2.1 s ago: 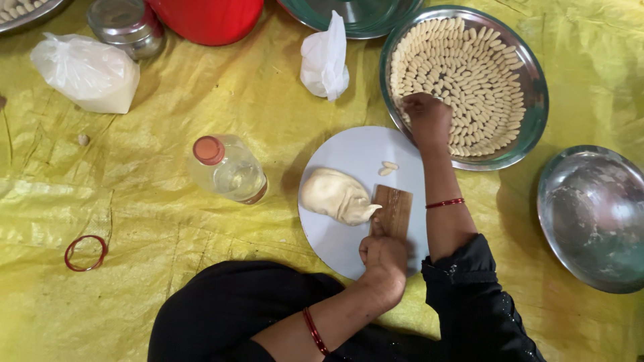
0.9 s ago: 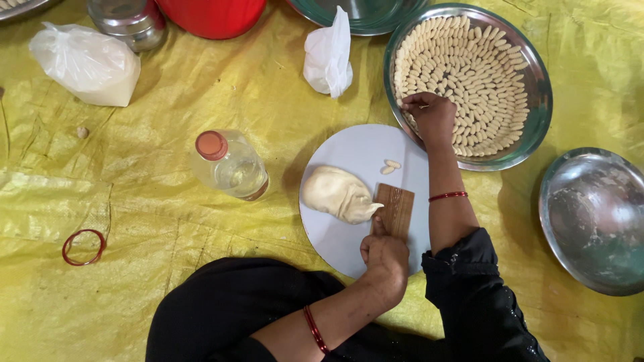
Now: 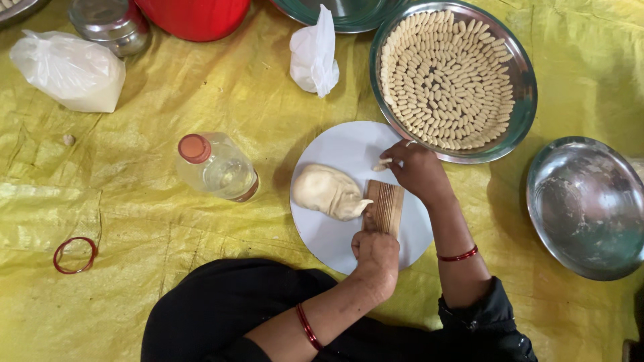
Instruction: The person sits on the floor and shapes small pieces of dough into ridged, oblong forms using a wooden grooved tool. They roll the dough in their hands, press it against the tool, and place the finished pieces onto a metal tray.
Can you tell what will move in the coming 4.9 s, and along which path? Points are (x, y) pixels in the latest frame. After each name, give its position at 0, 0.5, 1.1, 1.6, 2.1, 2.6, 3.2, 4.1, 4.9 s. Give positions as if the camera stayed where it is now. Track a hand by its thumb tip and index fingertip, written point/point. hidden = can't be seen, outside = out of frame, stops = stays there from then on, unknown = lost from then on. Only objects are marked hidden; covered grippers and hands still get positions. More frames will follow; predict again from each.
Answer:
small ridged dough piece: (385, 161) (393, 112) (391, 106) hidden hidden hidden hidden hidden hidden
small ridged dough piece: (378, 168) (378, 168) (378, 168) (378, 165) (395, 115) (397, 113) hidden hidden hidden
left hand: (369, 268)/(370, 252) (373, 262)/(376, 249) (365, 268)/(372, 238) (372, 264)/(372, 247) (369, 273)/(375, 253) (367, 268)/(370, 242) (372, 265)/(375, 253) outside outside
right hand: (390, 165)/(383, 156) (398, 113)/(398, 105) (398, 107)/(397, 101) (381, 171)/(376, 161) (403, 117)/(401, 107) (403, 113)/(401, 108) (431, 187)/(429, 182) outside/(363, 348) outside/(350, 361)

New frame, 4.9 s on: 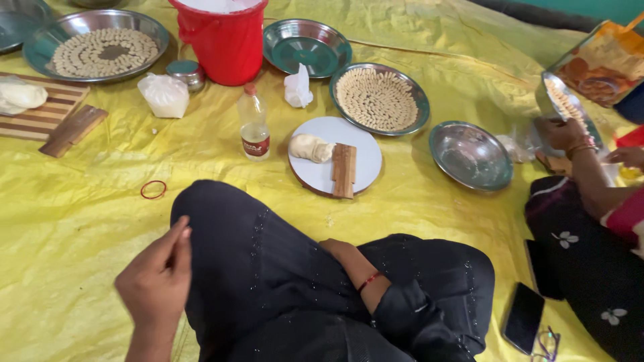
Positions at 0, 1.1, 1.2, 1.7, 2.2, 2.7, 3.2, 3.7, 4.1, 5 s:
large lump of dough: (311, 148) (304, 155) (304, 154) (298, 156) (295, 159) (295, 161) (296, 157) stops
small ridged dough piece: hidden hidden hidden hidden (320, 156) (326, 158) (326, 156) (358, 153) (362, 157) (362, 157)
left hand: (182, 229)/(176, 218) (320, 164)/(319, 142) (318, 163)/(320, 143) (320, 160)/(322, 148) (322, 164)/(323, 136) (326, 161)/(329, 160) (327, 156)/(322, 166) (324, 147)/(323, 159) (322, 140)/(331, 145) (328, 151)/(330, 151)
right hand: (320, 256)/(322, 257) (313, 233)/(310, 232) (314, 218)/(312, 216) (321, 150)/(324, 143) (323, 153)/(321, 142) (335, 150)/(329, 143) (327, 154)/(330, 153) (362, 150)/(359, 154) (365, 147)/(369, 156) (328, 148)/(326, 143)

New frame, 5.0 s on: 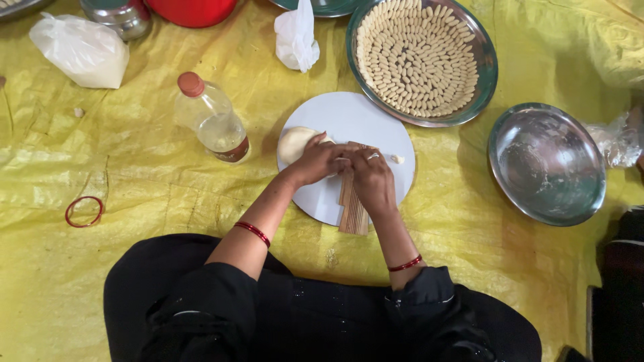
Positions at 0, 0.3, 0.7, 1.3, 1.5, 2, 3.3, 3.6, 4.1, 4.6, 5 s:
large lump of dough: (305, 148) (306, 149) (305, 149) (305, 149) (303, 149) (307, 154) (319, 160) (319, 160) (319, 160) (319, 160) (312, 154)
small ridged dough piece: hidden (350, 160) (353, 163) (399, 142) (402, 145) (394, 149) stops
left hand: (351, 162)/(354, 154) (353, 166)/(352, 161) (350, 163)/(344, 171) (348, 158)/(341, 169) (348, 158)/(345, 166) (337, 162)/(340, 147) outside outside outside (279, 253)/(253, 240) (332, 198)/(353, 155)
right hand: (352, 163)/(349, 156) (353, 165)/(352, 150) (354, 167)/(351, 161) (402, 147)/(398, 142) (399, 149)/(403, 141) (389, 184)/(381, 181) outside/(348, 356) outside outside outside (386, 205)/(395, 206)

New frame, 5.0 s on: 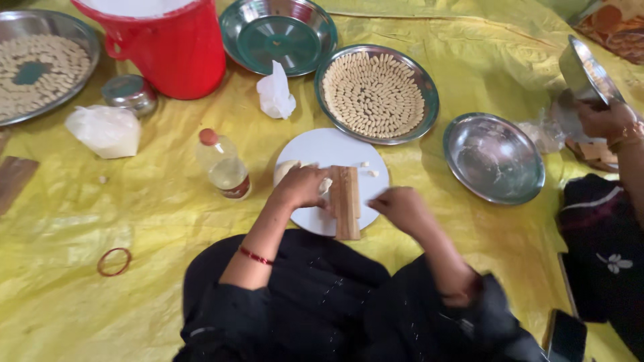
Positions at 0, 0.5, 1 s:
left hand: (324, 211)/(333, 171) (328, 181)/(326, 162) (333, 163)/(329, 175)
right hand: (371, 204)/(379, 204) (346, 169)/(342, 161) (332, 168)/(328, 149)

